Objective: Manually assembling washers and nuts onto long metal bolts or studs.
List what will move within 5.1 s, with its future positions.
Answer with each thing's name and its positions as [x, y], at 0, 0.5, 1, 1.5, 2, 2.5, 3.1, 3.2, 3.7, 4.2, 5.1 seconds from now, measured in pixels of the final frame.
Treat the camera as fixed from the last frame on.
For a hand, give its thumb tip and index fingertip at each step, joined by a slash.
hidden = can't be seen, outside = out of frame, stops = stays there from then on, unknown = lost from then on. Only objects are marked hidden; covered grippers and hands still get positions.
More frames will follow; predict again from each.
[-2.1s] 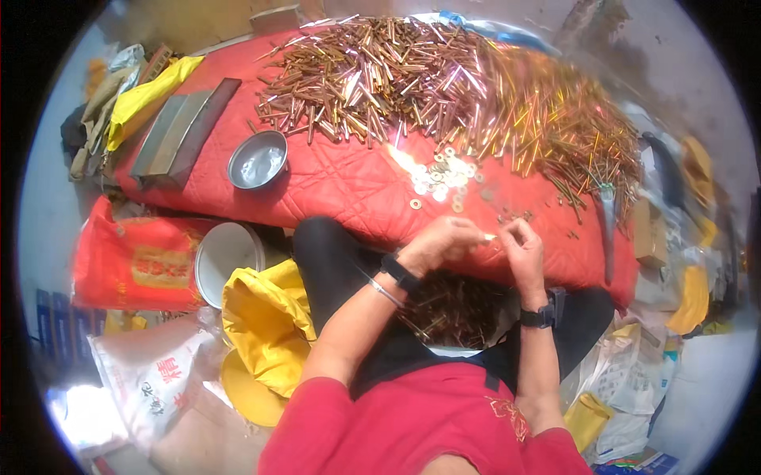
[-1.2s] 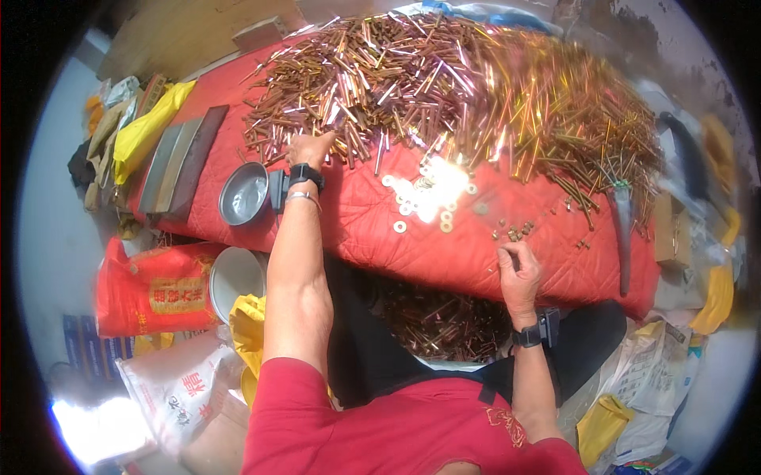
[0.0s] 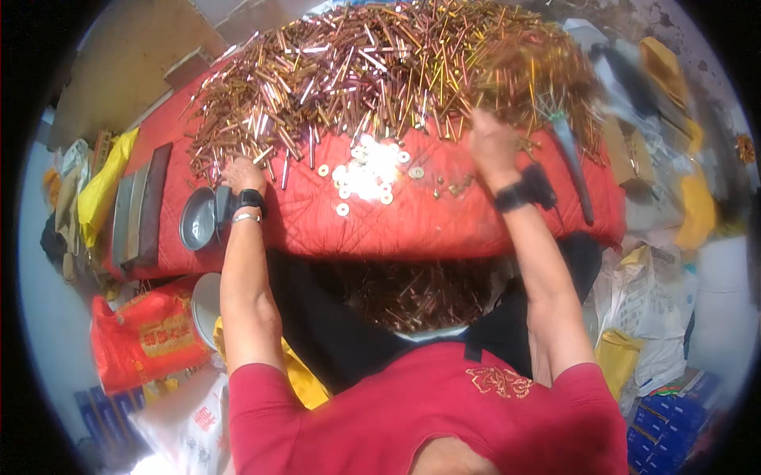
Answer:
bunch of metal sleeves: hidden [289, 147] [318, 162] [344, 178] [354, 173] [361, 179] [356, 178] [362, 178] [360, 192] [372, 191] [385, 203]
long brass-colored bolt: hidden hidden [435, 170] [434, 170] [437, 163] [396, 174] [368, 169] [374, 168] [356, 191] [380, 182] [367, 173]
flat metal washer: [416, 173] [416, 173] [416, 173] [416, 173] [416, 173] hidden hidden hidden [353, 215] [396, 194] [384, 209]
left hand: [251, 166]/[243, 165] [284, 133]/[293, 135] [308, 142]/[316, 147] [338, 159]/[343, 159] [354, 159]/[359, 153] [357, 159]/[365, 152] [360, 164]/[367, 158] [362, 165]/[369, 159] [350, 167]/[359, 166] [360, 162]/[366, 157] [382, 172]/[387, 168]
right hand: [475, 126]/[475, 120] [476, 146]/[480, 141] [444, 173]/[441, 166] [443, 171]/[441, 170] [447, 163]/[441, 160] [406, 183]/[400, 172] [379, 166]/[379, 148] [375, 160]/[376, 140] [486, 172]/[486, 167] [389, 177]/[397, 169] [374, 171]/[378, 165]

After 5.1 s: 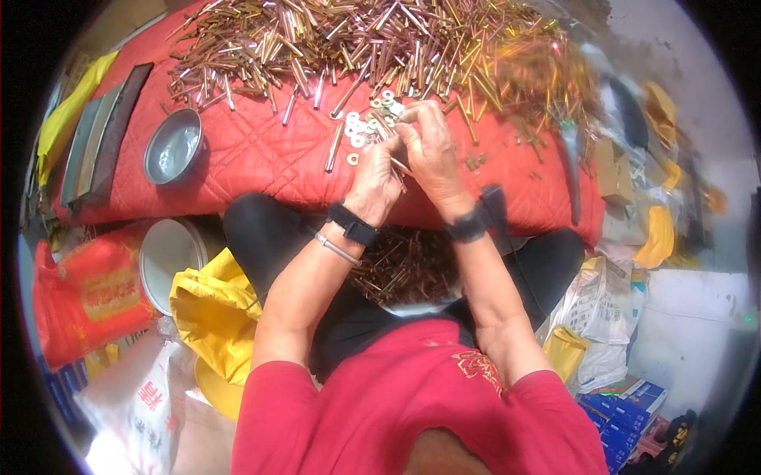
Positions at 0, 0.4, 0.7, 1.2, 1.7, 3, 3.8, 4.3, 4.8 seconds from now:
bunch of metal sleeves: [394, 164] [404, 182] [402, 191] [404, 198] [400, 194] [402, 194] [442, 189] [392, 140] [384, 144]
long brass-colored bolt: [386, 127] [417, 151] [423, 164] [429, 171] [428, 172] [429, 175] [443, 222] hidden hidden
flat metal washer: [394, 170] [389, 176] [386, 179] [391, 185] [392, 186] [393, 186] [421, 246] hidden hidden
small hex nut: [398, 120] [448, 126] [459, 148] [465, 157] [457, 161] [461, 162] hidden hidden hidden
left hand: [399, 131]/[404, 128] [419, 134]/[431, 149] [429, 147]/[435, 164] [441, 161]/[444, 174] [440, 160]/[438, 172] [436, 163]/[437, 174] [458, 199]/[450, 209] [410, 131]/[409, 128] [399, 126]/[401, 125]
right hand: [401, 126]/[407, 121] [455, 128]/[455, 121] [466, 146]/[463, 139] [473, 152]/[470, 157] [463, 149]/[461, 158] [464, 153]/[463, 166] [462, 183]/[456, 191] [477, 121]/[477, 107] [450, 144]/[446, 142]

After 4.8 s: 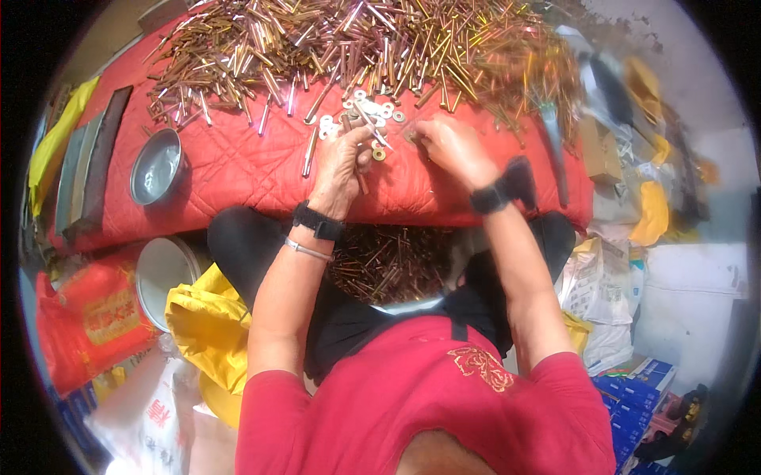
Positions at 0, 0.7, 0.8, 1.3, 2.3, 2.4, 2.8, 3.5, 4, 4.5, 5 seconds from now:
bunch of metal sleeves: [358, 145] [368, 170] [366, 175] [364, 154] [370, 178] [372, 186] [371, 189] [371, 192] [373, 193] stops
long brass-colored bolt: [415, 138] [407, 130] [408, 131] [396, 131] [383, 148] [391, 149] [397, 161] [401, 159] [399, 168] stops
flat metal washer: [409, 135] hidden hidden hidden [361, 176] [364, 179] [367, 184] stops
small hex nut: hidden hidden hidden hidden [411, 124] [419, 121] [426, 141] [432, 140] [428, 153] stops
left hand: [371, 125]/[374, 124] [382, 127]/[398, 138] [383, 131]/[397, 142] [366, 115]/[376, 112] [385, 130]/[397, 137] [393, 135]/[402, 143] [403, 145]/[409, 157] [406, 148]/[413, 161] stops
right hand: [426, 138]/[422, 136] [443, 131]/[432, 121] [445, 135]/[433, 123] [419, 142]/[414, 133] [426, 126]/[422, 123] [428, 123]/[425, 120] [429, 135]/[424, 138] [437, 128]/[432, 105] [430, 133]/[425, 111] [427, 138]/[430, 111] [429, 141]/[430, 114]

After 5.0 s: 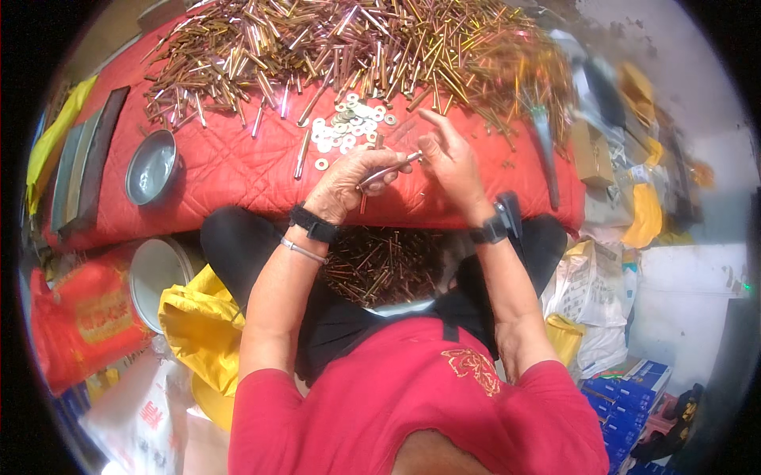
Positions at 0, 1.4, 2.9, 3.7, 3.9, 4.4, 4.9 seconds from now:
bunch of metal sleeves: [364, 199] [358, 158] [342, 140] [366, 167] [353, 166] [366, 176] [374, 188]
long brass-colored bolt: hidden hidden [377, 154] [368, 129] [351, 147] [368, 157] [393, 159]
flat metal washer: hidden hidden [372, 146] [354, 163] [348, 168] [357, 180] hidden
left hand: [399, 154]/[404, 164] [351, 132]/[358, 127] [334, 111]/[345, 109] [361, 127]/[363, 122] [346, 126]/[358, 127] [372, 133]/[385, 138] [401, 145]/[408, 156]
right hand: [420, 143]/[421, 117] [441, 100]/[448, 94] [389, 154]/[379, 148] [375, 116]/[377, 102] [433, 121]/[427, 115] [451, 143]/[453, 138] [422, 135]/[414, 129]

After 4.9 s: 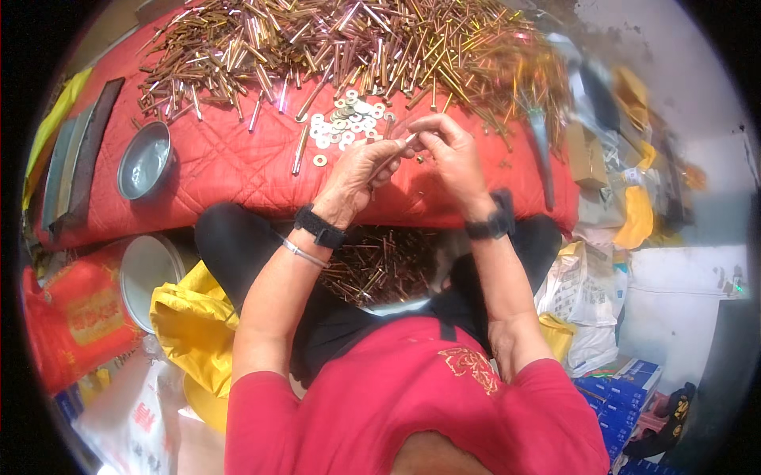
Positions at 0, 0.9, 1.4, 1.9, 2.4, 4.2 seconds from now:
small hex nut: [415, 137] [415, 143] [422, 152] [425, 147] [422, 151] [416, 158]
left hand: [401, 142]/[407, 154] [402, 148]/[407, 161] [405, 157]/[406, 169] stops
right hand: [422, 133]/[414, 127] [424, 138]/[417, 135] [428, 149]/[426, 146] [430, 145]/[425, 145] [426, 134]/[423, 117] [416, 141]/[410, 121]

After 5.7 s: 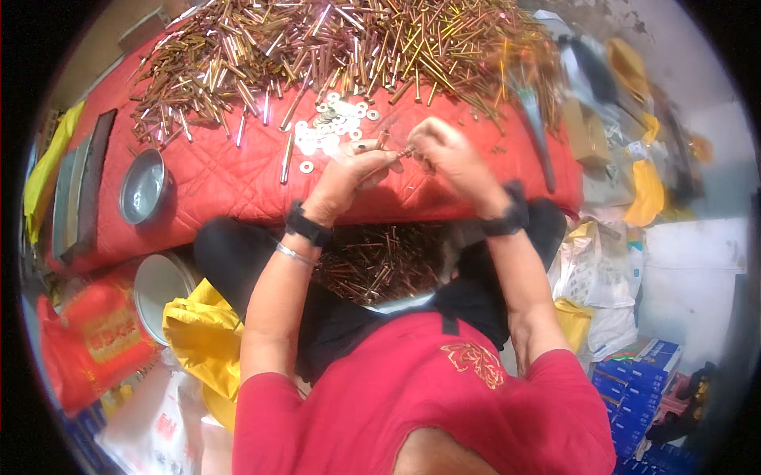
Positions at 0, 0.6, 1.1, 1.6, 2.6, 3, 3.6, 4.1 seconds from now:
bunch of metal sleeves: [371, 148] [353, 154] [348, 148] [386, 163] [315, 148] [320, 148] [333, 150] [337, 135]
long brass-colored bolt: [390, 163] [367, 177] [359, 180] [415, 173] hidden hidden hidden hidden
long brass-colored bolt: hidden hidden hidden hidden [392, 121] [396, 129] [388, 137] [399, 133]
flat metal washer: [372, 115] [372, 115] [372, 115] [372, 115] [372, 115] [372, 115] [371, 142] [372, 137]
small hex nut: [409, 151] [383, 166] [376, 163] hidden hidden hidden hidden hidden
left hand: [392, 159]/[392, 171] [355, 170]/[369, 178] [350, 164]/[370, 187] [417, 170]/[420, 182] [308, 111]/[329, 113] [317, 119]/[332, 118] [318, 114]/[337, 113] [324, 115]/[333, 110]
right hand: [421, 133]/[414, 141] [439, 98]/[434, 95] [421, 122]/[415, 118] [436, 162]/[442, 166] [402, 129]/[394, 120] [403, 136]/[399, 127] [391, 133]/[392, 132] [406, 132]/[395, 123]

